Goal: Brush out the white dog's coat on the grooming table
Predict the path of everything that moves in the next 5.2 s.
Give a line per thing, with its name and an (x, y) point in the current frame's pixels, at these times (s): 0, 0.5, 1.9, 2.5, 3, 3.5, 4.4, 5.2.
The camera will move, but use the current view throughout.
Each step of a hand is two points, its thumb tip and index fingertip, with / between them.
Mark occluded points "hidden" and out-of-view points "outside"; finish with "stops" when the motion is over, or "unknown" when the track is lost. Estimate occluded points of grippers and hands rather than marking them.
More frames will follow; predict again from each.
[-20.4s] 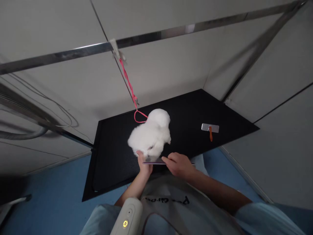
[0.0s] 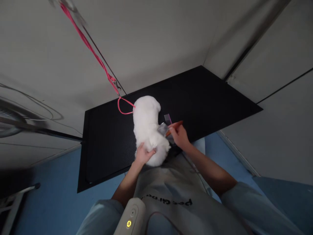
slicker brush with orange handle: (168, 133) (169, 126) (176, 130) (168, 150) (169, 154) (163, 155) (161, 158) (163, 162)
right hand: (168, 129)/(168, 129) (166, 129)/(166, 128) (181, 129)/(180, 130) (163, 140)/(165, 142) (165, 142)/(166, 144) (155, 144)/(156, 145) (155, 147)/(156, 147) (162, 156)/(161, 157)

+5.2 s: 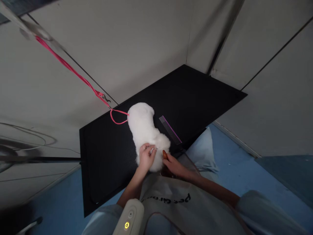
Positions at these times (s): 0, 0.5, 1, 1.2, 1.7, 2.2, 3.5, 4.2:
metal grooming comb with purple spine: (170, 130) (170, 130) (166, 140) (167, 147) (180, 132) (169, 143) (173, 145) (170, 141)
slicker brush with orange handle: (166, 164) (188, 122) (185, 121) stops
right hand: (164, 158)/(164, 159) (174, 123)/(177, 120) (169, 144)/(168, 140) (176, 154)/(174, 154) (180, 144)/(178, 143) (176, 147)/(174, 146) (177, 151)/(176, 151) (177, 148)/(176, 148)

